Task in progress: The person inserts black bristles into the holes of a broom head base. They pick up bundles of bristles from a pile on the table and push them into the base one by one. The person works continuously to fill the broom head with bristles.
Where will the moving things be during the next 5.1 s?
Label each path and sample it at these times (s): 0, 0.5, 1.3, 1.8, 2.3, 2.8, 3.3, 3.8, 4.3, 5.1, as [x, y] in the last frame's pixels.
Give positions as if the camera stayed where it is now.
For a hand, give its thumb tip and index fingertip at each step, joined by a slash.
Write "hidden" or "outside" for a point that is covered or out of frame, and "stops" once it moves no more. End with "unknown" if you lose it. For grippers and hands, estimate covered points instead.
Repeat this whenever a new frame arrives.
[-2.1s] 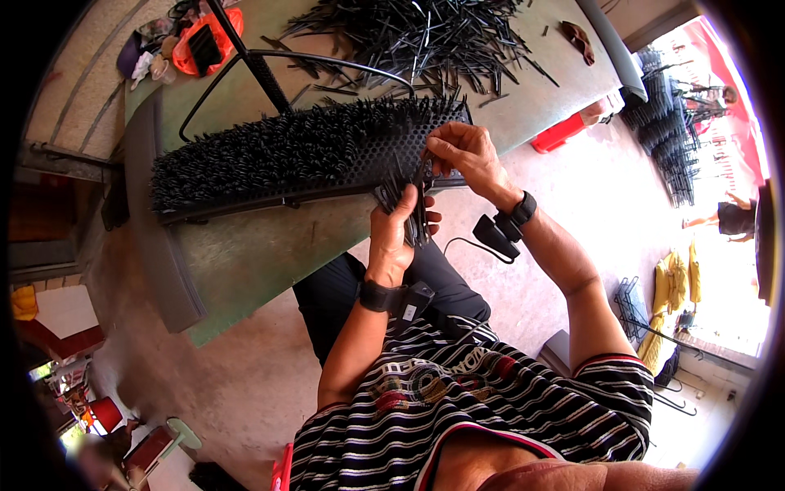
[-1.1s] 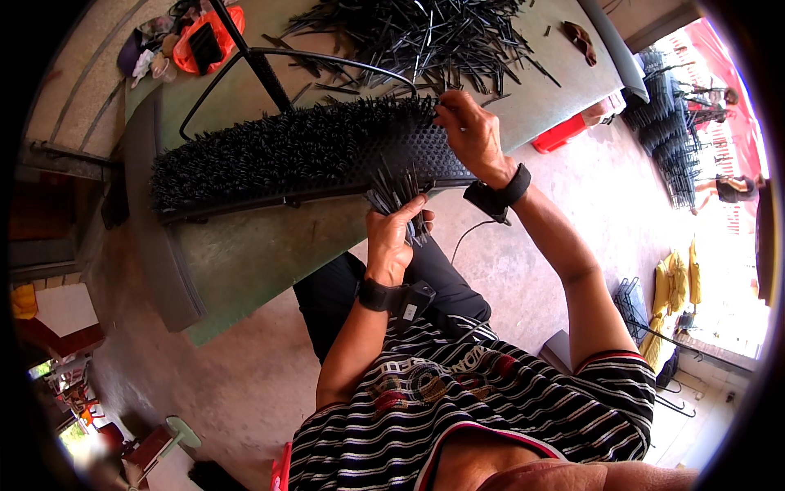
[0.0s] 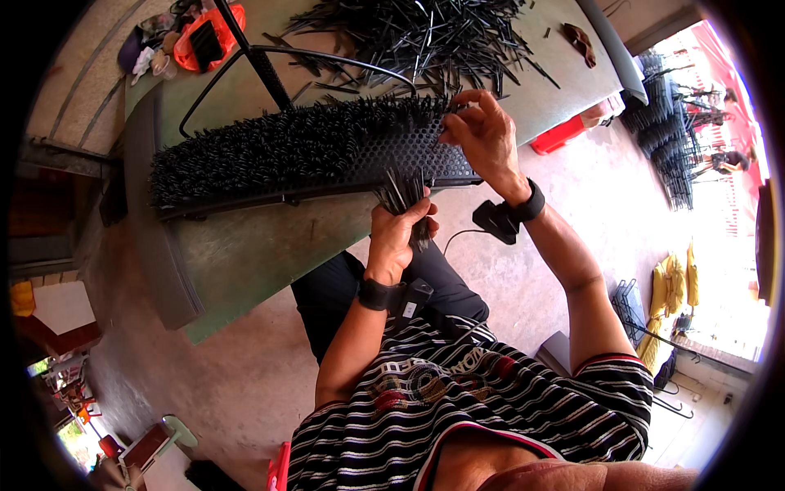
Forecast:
bundle of black bristles: [405, 199] [407, 198] [412, 198] [413, 198] [414, 197] [414, 197] [416, 203] [415, 196] [415, 195] [421, 198]
left hand: [427, 200]/[425, 193] [429, 204]/[426, 190] [436, 209]/[431, 200] [435, 207]/[432, 204] [438, 208]/[431, 202] stops
right hand: [451, 119]/[456, 103] [430, 110]/[431, 100] [441, 140]/[436, 134] [428, 116]/[428, 109] [405, 162]/[422, 159] [420, 172]/[432, 168] [414, 183]/[422, 179] [458, 108]/[463, 99] [433, 120]/[431, 108] [422, 171]/[411, 158]

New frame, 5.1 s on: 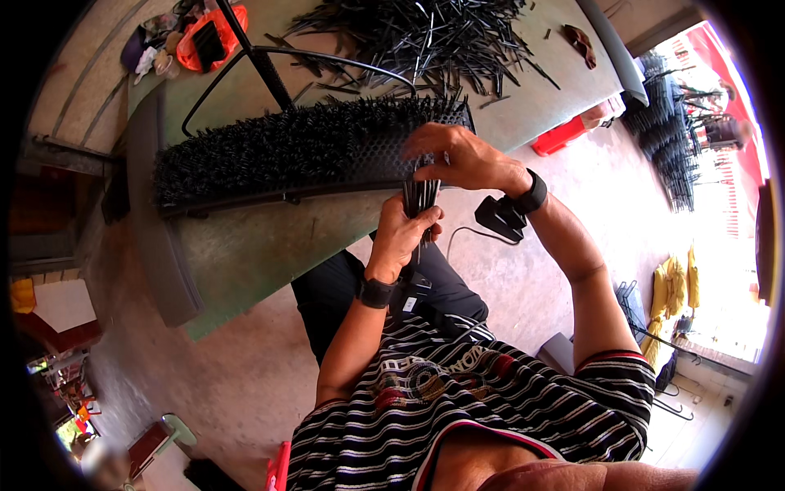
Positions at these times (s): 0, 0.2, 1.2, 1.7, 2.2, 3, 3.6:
bundle of black bristles: [421, 198] [426, 197] [401, 209] [402, 206] [421, 255] [371, 207] [359, 200]
left hand: [440, 209]/[437, 197] [447, 210]/[446, 197] [420, 210]/[418, 198] [421, 205]/[417, 186] [447, 233]/[448, 227] [395, 201]/[404, 191] [384, 193]/[386, 182]
right hand: [422, 170]/[411, 157] [425, 171]/[420, 166] [444, 111]/[447, 100] [433, 131]/[435, 119] [430, 223]/[416, 207] [375, 239]/[376, 241] [392, 191]/[366, 193]

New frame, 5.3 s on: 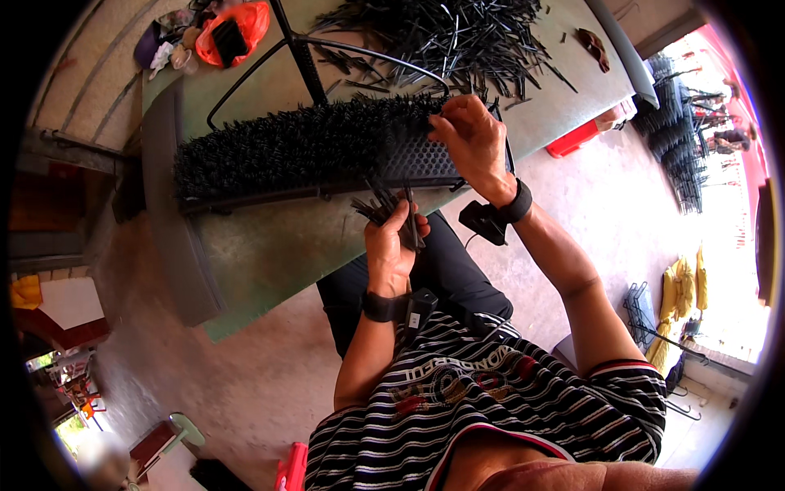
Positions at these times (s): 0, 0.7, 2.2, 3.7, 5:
right hand: [437, 120]/[447, 111] [416, 115]/[423, 110] [415, 162]/[409, 173] [424, 188]/[417, 184] [422, 151]/[421, 149]

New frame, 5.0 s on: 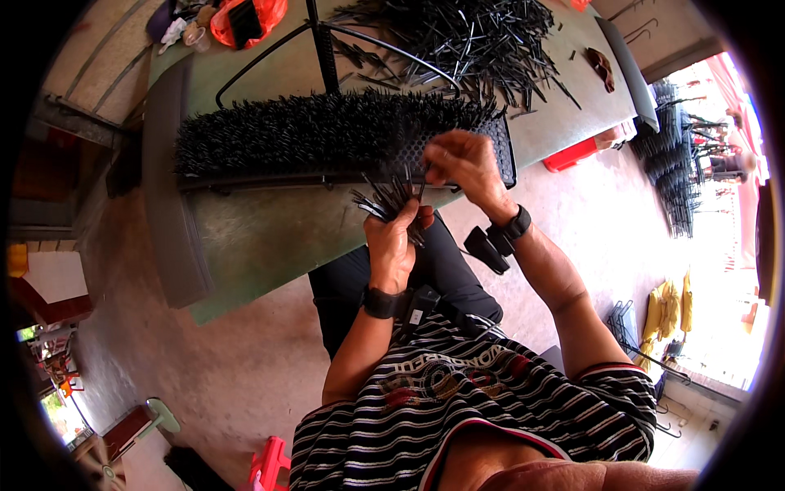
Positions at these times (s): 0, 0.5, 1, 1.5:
right hand: [430, 149]/[428, 148] [426, 121]/[435, 115] [413, 161]/[420, 162] [427, 126]/[433, 118]

